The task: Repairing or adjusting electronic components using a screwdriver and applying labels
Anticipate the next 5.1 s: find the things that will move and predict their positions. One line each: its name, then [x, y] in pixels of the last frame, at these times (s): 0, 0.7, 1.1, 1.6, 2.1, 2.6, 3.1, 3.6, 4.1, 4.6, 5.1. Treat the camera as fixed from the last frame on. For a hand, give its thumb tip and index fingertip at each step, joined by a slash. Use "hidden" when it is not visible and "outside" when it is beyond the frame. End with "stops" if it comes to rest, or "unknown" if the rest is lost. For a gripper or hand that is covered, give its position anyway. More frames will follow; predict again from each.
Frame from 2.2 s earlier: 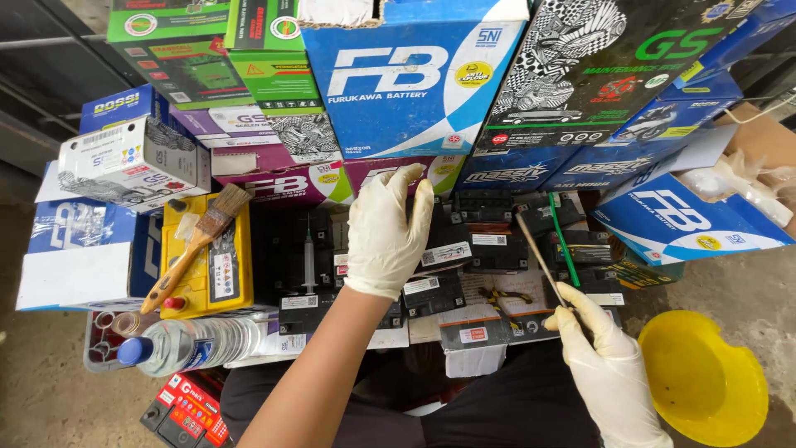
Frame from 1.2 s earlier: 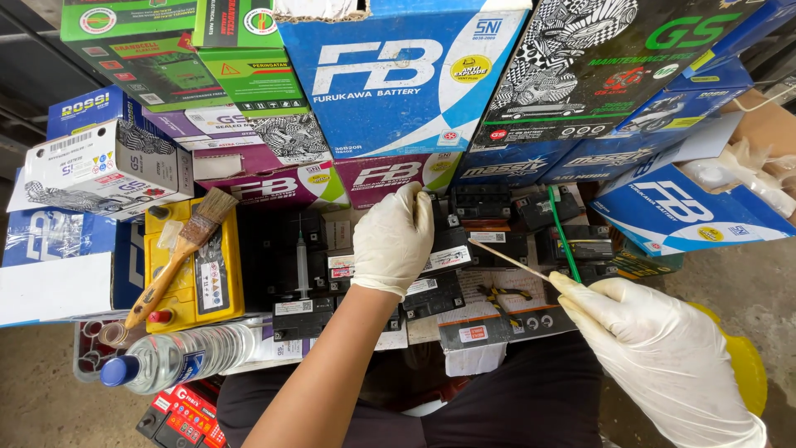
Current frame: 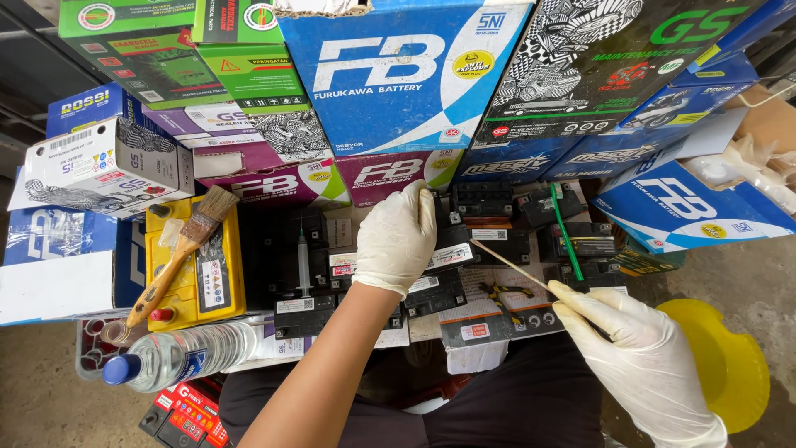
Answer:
screwdriver with orange and black handle: [542, 285] [544, 274] [546, 289] [526, 284] [493, 289] [488, 288] [485, 286] [480, 288] [478, 284] [477, 284] [521, 286]
black plastic battery cover strip: hidden hidden hidden hidden hidden [441, 226] [436, 229] [340, 229] [285, 314] [288, 313] [292, 311]
left hand: [427, 193]/[427, 204] [425, 193]/[430, 195] [425, 194]/[430, 195] [427, 195]/[432, 192] [430, 190]/[434, 188] [428, 227]/[429, 195] [420, 243]/[423, 219] [336, 253]/[332, 230] [295, 310]/[284, 293] [299, 310]/[287, 294] [421, 303]/[383, 250]
right hand: [560, 315]/[550, 284] [557, 305]/[554, 273] [560, 321]/[553, 287] [549, 310]/[533, 282] [507, 314]/[497, 286] [497, 311]/[489, 284] [498, 314]/[493, 285] [491, 314]/[484, 286] [493, 313]/[486, 283] [495, 316]/[487, 284] [530, 319]/[530, 282]

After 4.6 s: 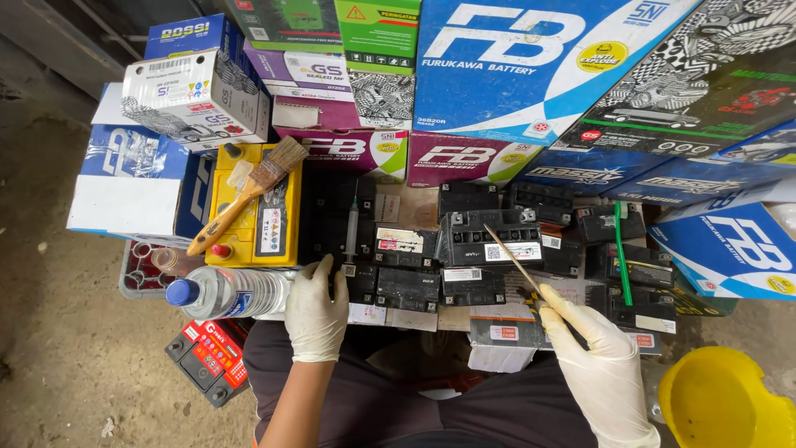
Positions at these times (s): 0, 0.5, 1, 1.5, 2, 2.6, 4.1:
screwdriver with orange and black handle: [532, 284] [578, 294] [600, 302] [589, 299] [570, 307] [565, 305] [608, 263]
left hand: [339, 274]/[330, 255] [478, 289]/[453, 229] [494, 274]/[498, 198] [490, 269]/[476, 162] [472, 272]/[461, 196] [477, 273]/[461, 220] [537, 265]/[522, 197]
right hand: [545, 319]/[542, 285] [582, 330]/[587, 292] [610, 339]/[615, 318] [585, 333]/[594, 301] [569, 343]/[575, 311] [567, 346]/[570, 312] [640, 296]/[631, 264]

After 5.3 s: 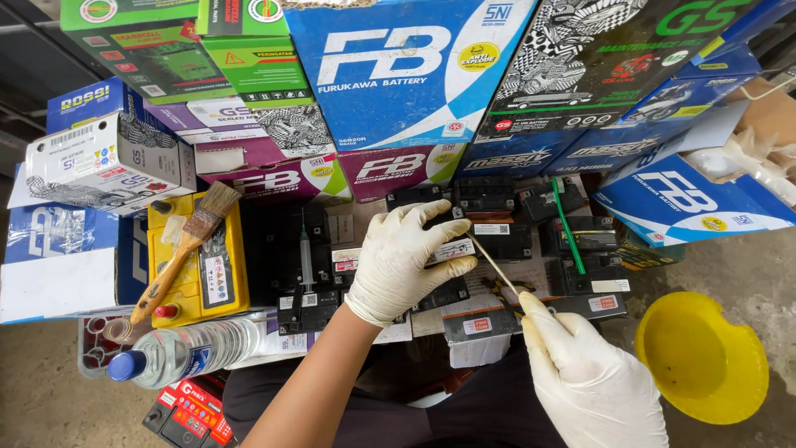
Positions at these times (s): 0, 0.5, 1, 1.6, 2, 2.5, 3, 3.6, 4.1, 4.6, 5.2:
screwdriver with orange and black handle: [514, 290] [524, 289] [520, 288] [508, 285] [503, 284] [492, 284] [487, 279] [489, 280] [489, 278] [523, 280] [511, 262]
left hand: [473, 263]/[465, 224] [475, 263]/[464, 221] [474, 260]/[467, 223] [449, 234]/[455, 224] [447, 235]/[448, 232] [407, 218]/[404, 208] [372, 303]/[375, 294] [373, 305]/[374, 287] [376, 318]/[362, 292] [457, 266]/[436, 208] [457, 267]/[434, 214]
right hand: [539, 325]/[528, 290] [556, 322]/[541, 290] [542, 324]/[533, 291] [527, 312]/[523, 291] [523, 310]/[518, 291] [511, 304]/[503, 287] [508, 305]/[501, 284] [505, 303]/[499, 283] [510, 311]/[501, 283] [562, 306]/[537, 281] [542, 287]/[542, 284]

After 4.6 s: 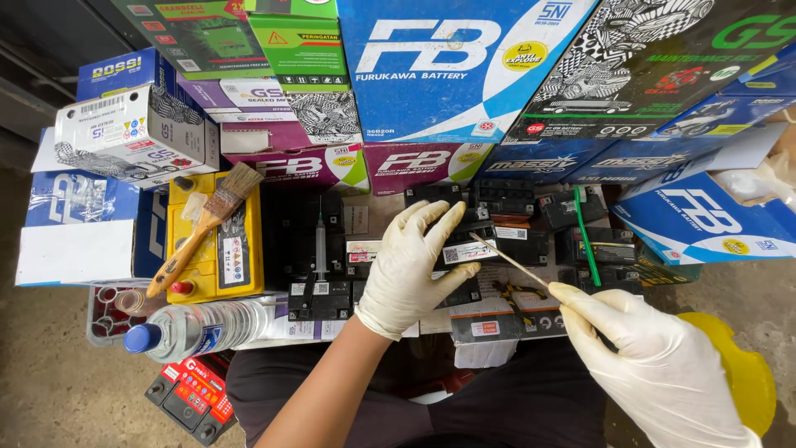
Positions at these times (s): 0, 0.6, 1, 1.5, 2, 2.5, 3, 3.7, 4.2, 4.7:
screwdriver with orange and black handle: [544, 284] [535, 264] [509, 235] [504, 234] [524, 287] [516, 298] stops
left hand: [477, 264]/[461, 204] [476, 265]/[459, 209] [474, 264]/[459, 214] [474, 263]/[469, 226] stops
right hand: [582, 312]/[559, 285] [566, 292]/[565, 289] [544, 243]/[549, 243] [581, 238]/[582, 265] [583, 344]/[545, 305] [537, 335]/[534, 298] [547, 335]/[540, 304] [546, 332]/[538, 298] [539, 330]/[533, 301] [537, 328]/[532, 300]

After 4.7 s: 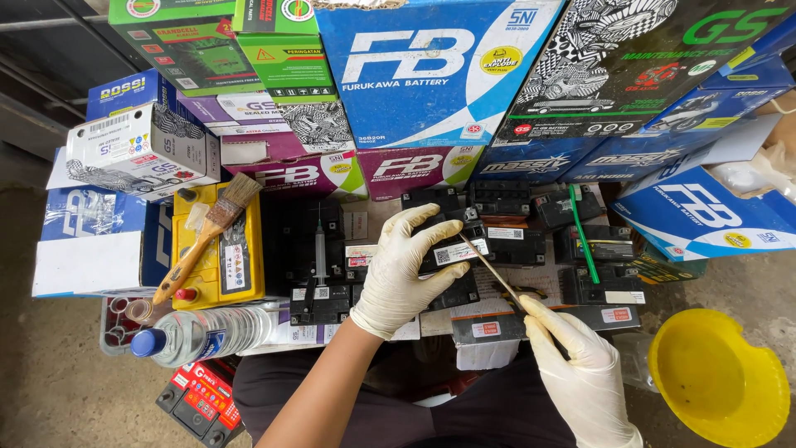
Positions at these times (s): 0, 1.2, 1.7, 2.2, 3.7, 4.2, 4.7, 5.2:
screwdriver with orange and black handle: [512, 294] [522, 293] [526, 293] [516, 292] [509, 294] [504, 286] [505, 282] [501, 280]
left hand: [464, 266]/[458, 223] [464, 266]/[459, 227] [463, 262]/[460, 229] [460, 261]/[456, 222] [448, 244]/[455, 228] [444, 238]/[445, 229] [438, 235]/[442, 229] [369, 238]/[371, 232]
right hand: [530, 327]/[525, 298] [543, 325]/[534, 297] [552, 328]/[539, 294] [540, 326]/[532, 295] [526, 315]/[521, 296] [522, 302]/[514, 288] [525, 295]/[514, 282] [523, 299]/[509, 282]

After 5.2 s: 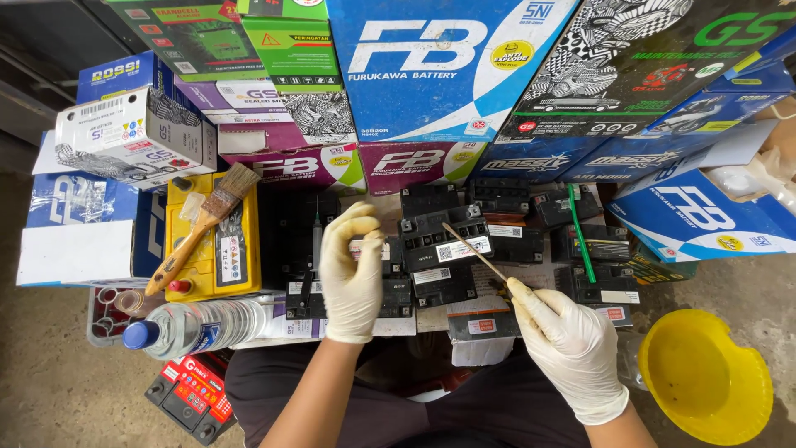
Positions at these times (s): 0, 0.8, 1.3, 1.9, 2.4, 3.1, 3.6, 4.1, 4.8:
screwdriver with orange and black handle: [504, 277] [499, 277] [500, 277] [501, 277] [518, 281] [520, 260] [498, 235] [527, 275] [530, 286]
left hand: [373, 232]/[375, 226] [367, 296]/[366, 288] [370, 300]/[364, 290] [366, 291]/[355, 269] [446, 270]/[416, 204] [446, 271]/[435, 216] [447, 271]/[445, 224] stops
right hand: [525, 296]/[512, 280] [520, 296]/[509, 281] [521, 297]/[511, 280] [522, 298]/[511, 277] [541, 306]/[526, 282] [559, 281]/[548, 277] [515, 229]/[550, 265] [556, 301]/[540, 275] [552, 317]/[537, 283]

